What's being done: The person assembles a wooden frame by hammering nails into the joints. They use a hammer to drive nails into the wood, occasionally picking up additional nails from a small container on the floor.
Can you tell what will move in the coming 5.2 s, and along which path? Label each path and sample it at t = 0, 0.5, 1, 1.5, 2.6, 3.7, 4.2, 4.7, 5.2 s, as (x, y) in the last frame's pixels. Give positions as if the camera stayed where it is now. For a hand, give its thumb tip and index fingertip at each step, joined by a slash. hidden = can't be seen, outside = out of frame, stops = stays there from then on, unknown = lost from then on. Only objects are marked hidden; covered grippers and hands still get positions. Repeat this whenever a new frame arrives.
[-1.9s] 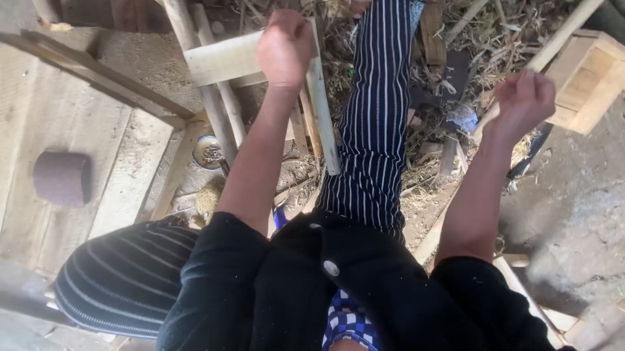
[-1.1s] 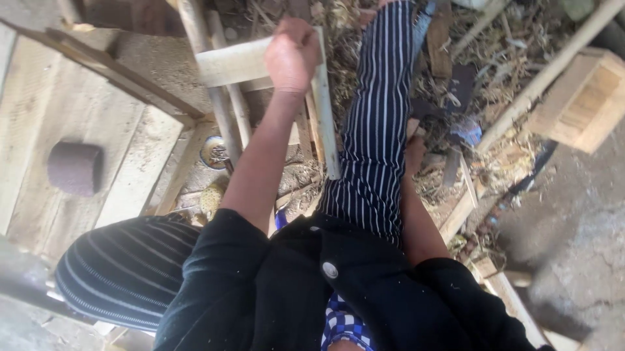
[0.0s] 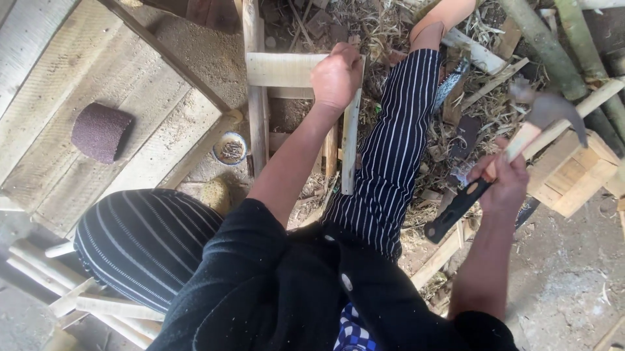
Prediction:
claw hammer with black grip: (502, 166) (431, 101) (426, 104) (427, 108) (425, 113) (427, 114) (447, 177) (428, 192) (431, 177)
left hand: (358, 56)/(359, 67) (362, 58)/(358, 67) (356, 57)/(354, 71) (359, 58)/(356, 69) (357, 61)/(356, 68) (354, 60)/(355, 73) (352, 61)/(357, 70) (349, 68)/(355, 67) (354, 64)/(348, 47)
right hand: (502, 149)/(496, 137) (417, 96)/(418, 76) (409, 90)/(420, 71) (409, 97)/(421, 76) (404, 98)/(415, 80) (409, 94)/(410, 81) (444, 168)/(449, 160) (434, 157)/(436, 163) (362, 54)/(360, 50)

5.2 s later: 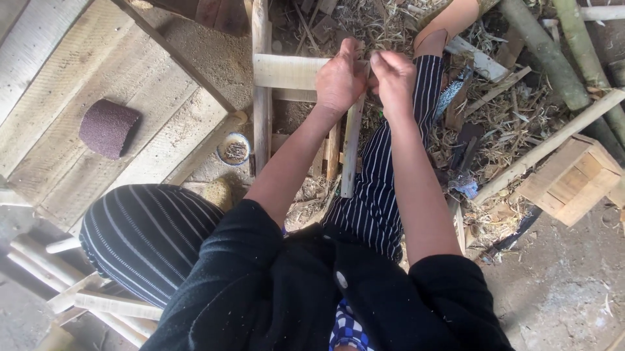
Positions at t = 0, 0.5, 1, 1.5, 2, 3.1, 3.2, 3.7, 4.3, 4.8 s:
short wooden slat: hidden hidden (325, 111) (325, 111) (320, 111) (336, 107) (338, 105) (338, 101) stops
left hand: (363, 66)/(357, 49) (358, 67)/(359, 49) (321, 100)/(320, 98) (323, 136)/(314, 121) (320, 130)/(319, 128) (335, 109)/(334, 111) (334, 110)/(334, 110) (336, 105)/(336, 108) stops
right hand: (371, 56)/(369, 52) (365, 59)/(365, 62) (369, 58)/(370, 60) (370, 62)/(369, 65) (370, 61)/(369, 65) (368, 61)/(368, 66) (368, 60)/(368, 67) (367, 60)/(368, 69) (367, 60)/(366, 67) (366, 60)/(365, 63)

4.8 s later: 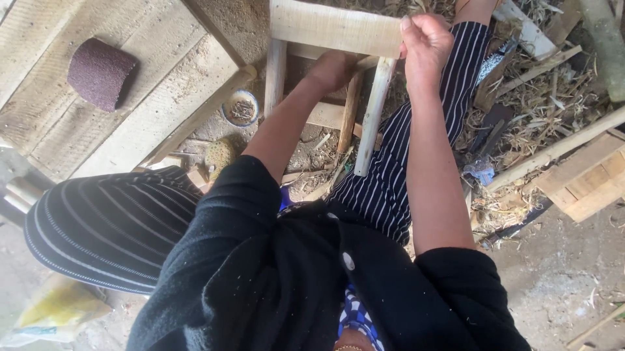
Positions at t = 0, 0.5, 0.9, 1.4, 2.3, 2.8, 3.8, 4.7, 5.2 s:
claw hammer with black grip: hidden hidden hidden (479, 172) (479, 172) (479, 172) (479, 172) (479, 172) (449, 193)
wooden frame of poles and flat boards: (325, 76) (328, 75) (328, 74) (328, 74) (327, 78) (328, 77) (330, 78) (337, 73) (336, 78)
left hand: (357, 69)/(357, 73) (350, 74)/(351, 80) (352, 75)/(354, 78) (350, 75)/(352, 78) (406, 30)/(402, 24) (406, 26)/(403, 25) (405, 28)/(403, 29) (402, 24)/(392, 34) (402, 23)/(402, 39)
right hand: (404, 22)/(401, 26) (407, 20)/(404, 26) (406, 20)/(404, 24) (408, 19)/(408, 28) (406, 17)/(408, 25) (403, 16)/(407, 23) (408, 15)/(410, 27) (492, 180)/(490, 173) (427, 177)/(436, 168)

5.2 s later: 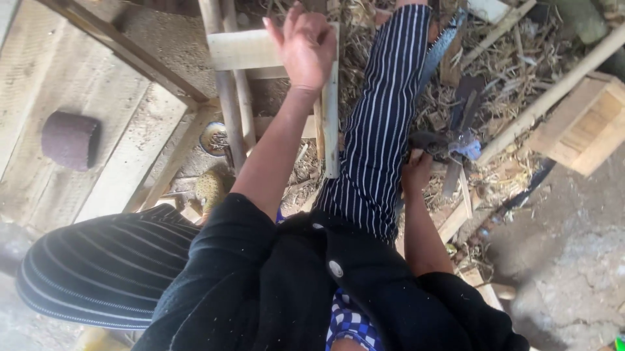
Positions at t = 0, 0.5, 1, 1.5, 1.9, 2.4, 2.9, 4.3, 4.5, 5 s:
claw hammer with black grip: (411, 177) (410, 162) (342, 77) (340, 82) (338, 88) (333, 90) (338, 85) (356, 129) (351, 139) (294, 53)
left hand: (324, 29)/(328, 43) (329, 29)/(325, 39) (330, 32)/(326, 36) (331, 33)/(326, 29) (332, 33)/(327, 31) (332, 33)/(327, 34) (333, 34)/(328, 35) (307, 55)/(308, 54) (287, 84)/(284, 79) (304, 60)/(306, 65)
right hand: (411, 164)/(419, 153) (470, 122)/(472, 115) (376, 50)/(379, 25) (372, 50)/(382, 26) (368, 50)/(377, 26) (370, 51)/(376, 28) (375, 45)/(384, 20) (400, 65)/(398, 58) (406, 71)/(405, 68) (392, 81)/(393, 84)

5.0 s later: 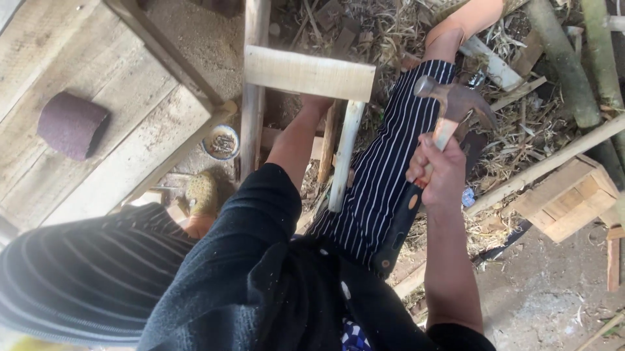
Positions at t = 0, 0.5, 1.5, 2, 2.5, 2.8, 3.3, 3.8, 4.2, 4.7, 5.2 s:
claw hammer with black grip: (423, 174) (428, 171) (418, 182) (418, 181) (414, 182) (413, 182) (397, 135) (374, 139) (372, 141) (379, 124) (379, 127)
short wooden slat: (342, 44) (341, 43) (323, 103) (307, 106) (333, 103) (337, 96) (341, 95) (344, 94) (343, 93) (341, 100) (338, 100)
left hand: (329, 83)/(329, 88) (331, 66)/(331, 68) (332, 108)/(337, 104) (309, 106)/(316, 103) (327, 106)/(330, 107) (339, 103)/(345, 94) (347, 98)/(352, 98) (348, 99)/(355, 97) (342, 100)/(354, 81) (340, 105)/(352, 109) (344, 100)/(356, 96)
right hand: (424, 137)/(423, 139) (423, 140)/(423, 140) (415, 143)/(418, 147) (417, 141)/(419, 144) (412, 144)/(413, 146) (412, 141)/(413, 144) (396, 94)/(410, 105) (366, 93)/(382, 95) (365, 92)/(382, 97) (382, 80)/(392, 82) (372, 83)/(388, 86)

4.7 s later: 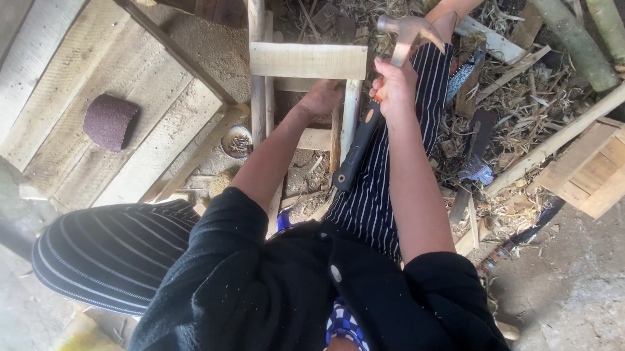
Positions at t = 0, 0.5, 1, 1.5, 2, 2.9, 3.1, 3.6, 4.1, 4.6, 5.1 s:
claw hammer with black grip: (377, 102) (375, 104) (374, 105) (374, 105) (375, 105) (376, 108) (377, 108) (376, 109) (377, 108) (376, 112) (440, 89)
left hand: (339, 91)/(351, 95) (343, 87)/(354, 82) (336, 89)/(339, 92) (339, 93)/(344, 87) (345, 92)/(347, 88) (331, 89)/(331, 106) (352, 63)/(355, 60) (367, 53)/(364, 53) stops
right hand: (373, 60)/(384, 61) (364, 62)/(379, 64) (361, 68)/(375, 67) (363, 65)/(376, 65) (361, 65)/(376, 66) (366, 65)/(376, 65) (368, 65)/(379, 68) (369, 68)/(377, 67) (369, 70)/(377, 67) (370, 65)/(376, 64) (418, 64)/(416, 73)

